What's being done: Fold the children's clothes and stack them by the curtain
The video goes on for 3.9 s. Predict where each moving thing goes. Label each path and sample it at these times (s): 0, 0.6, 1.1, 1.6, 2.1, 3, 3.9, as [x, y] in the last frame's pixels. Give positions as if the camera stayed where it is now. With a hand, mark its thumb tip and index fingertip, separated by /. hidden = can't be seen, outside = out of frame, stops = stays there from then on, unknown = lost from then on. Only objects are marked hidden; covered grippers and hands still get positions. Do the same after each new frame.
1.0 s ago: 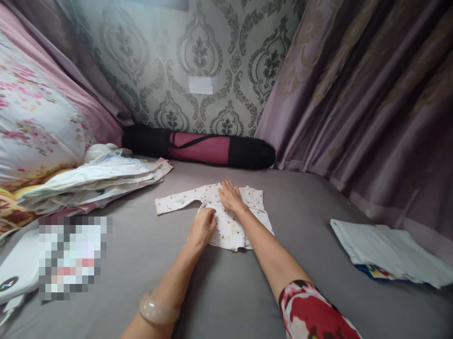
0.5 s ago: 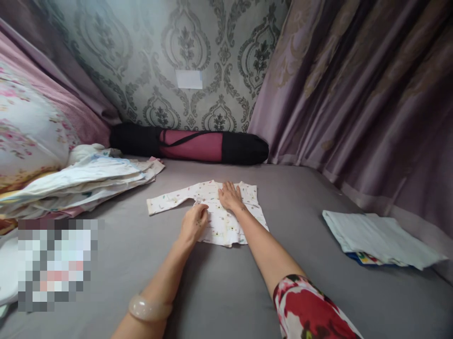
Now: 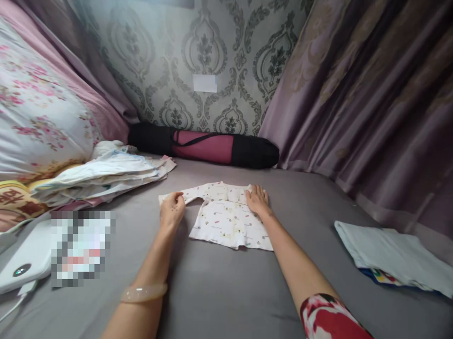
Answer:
left hand: [180, 197]/[184, 194] [166, 199]/[158, 202] [169, 199]/[162, 201] [169, 177]/[166, 175] [172, 173]/[169, 172] [194, 165]/[191, 167] [210, 201]/[214, 185]
right hand: [248, 191]/[254, 186] [244, 190]/[249, 183] [215, 191]/[212, 189] [207, 194]/[208, 190] [206, 194]/[208, 187] [235, 183]/[226, 185] [236, 188]/[234, 181]

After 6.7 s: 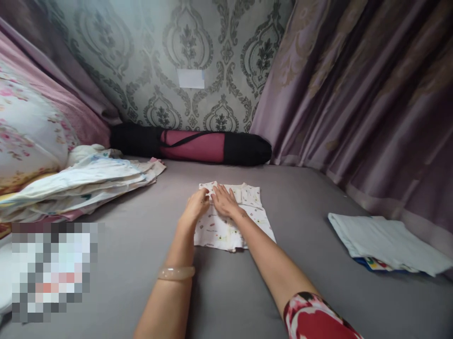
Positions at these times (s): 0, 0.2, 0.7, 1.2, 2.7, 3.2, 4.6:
left hand: [207, 197]/[211, 193] [206, 199]/[211, 195] [207, 203]/[212, 202] [207, 200]/[210, 196] [199, 197]/[202, 191] [216, 203]/[212, 195] [209, 236]/[204, 216]
right hand: [213, 194]/[215, 186] [227, 193]/[233, 185] [240, 191]/[248, 186] [238, 189]/[244, 184] [207, 190]/[209, 181] [234, 196]/[234, 187] [274, 247]/[265, 241]

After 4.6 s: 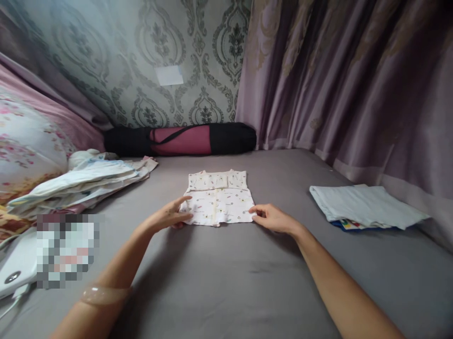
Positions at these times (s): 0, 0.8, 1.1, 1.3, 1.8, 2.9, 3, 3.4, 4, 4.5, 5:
left hand: [194, 214]/[192, 199] [183, 217]/[200, 211] [184, 218]/[199, 215] [184, 218]/[200, 215] [184, 218]/[191, 218] [190, 184]/[187, 180] [190, 188]/[190, 179] [190, 188]/[195, 184] [192, 183]/[193, 182] [216, 190]/[214, 183] [216, 192]/[215, 185]
right hand: [254, 219]/[248, 216] [256, 213]/[236, 208] [256, 215]/[236, 210] [259, 217]/[237, 212] [255, 213]/[241, 214] [246, 181]/[245, 178] [246, 182]/[245, 178] [248, 180]/[245, 175] [246, 180]/[244, 176] [219, 192]/[217, 182] [220, 193]/[217, 184]

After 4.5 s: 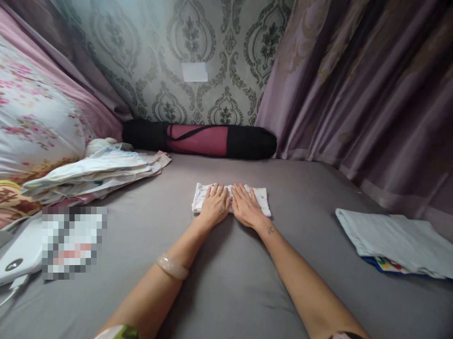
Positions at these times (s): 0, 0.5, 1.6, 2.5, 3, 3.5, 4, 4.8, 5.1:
left hand: [230, 198]/[227, 189] [229, 200]/[227, 192] [230, 201]/[228, 192] [214, 195]/[207, 187] [210, 195]/[203, 187] [200, 186]/[200, 183] [199, 191]/[197, 183] stops
right hand: [233, 201]/[231, 188] [233, 201]/[231, 190] [234, 201]/[233, 190] [244, 199]/[246, 189] [254, 197]/[258, 189] [248, 198]/[252, 189] [239, 195]/[242, 187] [223, 194]/[228, 185] unknown

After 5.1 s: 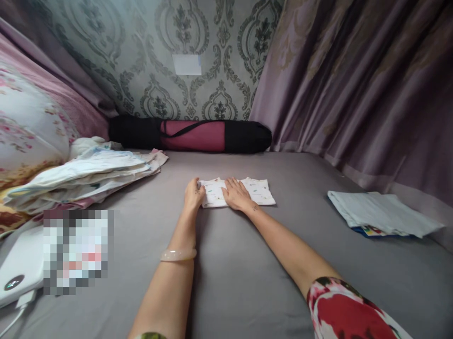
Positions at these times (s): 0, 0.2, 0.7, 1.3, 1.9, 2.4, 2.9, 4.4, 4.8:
white patterned baby shirt: [234, 192] [234, 192] [234, 192] [234, 192] [234, 192] [234, 192] [234, 192] [246, 191] [242, 173]
left hand: [202, 187]/[199, 179] [201, 186]/[198, 178] [197, 183]/[196, 177] [191, 181]/[192, 176] [201, 180]/[202, 175] [216, 186]/[218, 181] [220, 189]/[221, 182] [217, 181]/[215, 181] [214, 164]/[210, 164]

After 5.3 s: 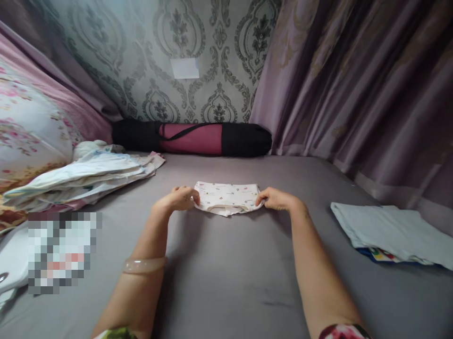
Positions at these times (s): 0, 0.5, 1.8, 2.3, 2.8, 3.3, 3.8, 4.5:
left hand: [189, 203]/[198, 206] [211, 196]/[214, 191] [208, 194]/[211, 187] [210, 198]/[213, 190] [208, 197]/[210, 189] [196, 190]/[197, 182] [189, 187]/[190, 181] [187, 186]/[187, 182]
right hand: [268, 206]/[255, 207] [239, 188]/[235, 179] [225, 194]/[226, 183] [236, 193]/[242, 184] [245, 192]/[253, 185] [241, 191]/[247, 183] [227, 191]/[233, 183] [218, 192]/[225, 183]

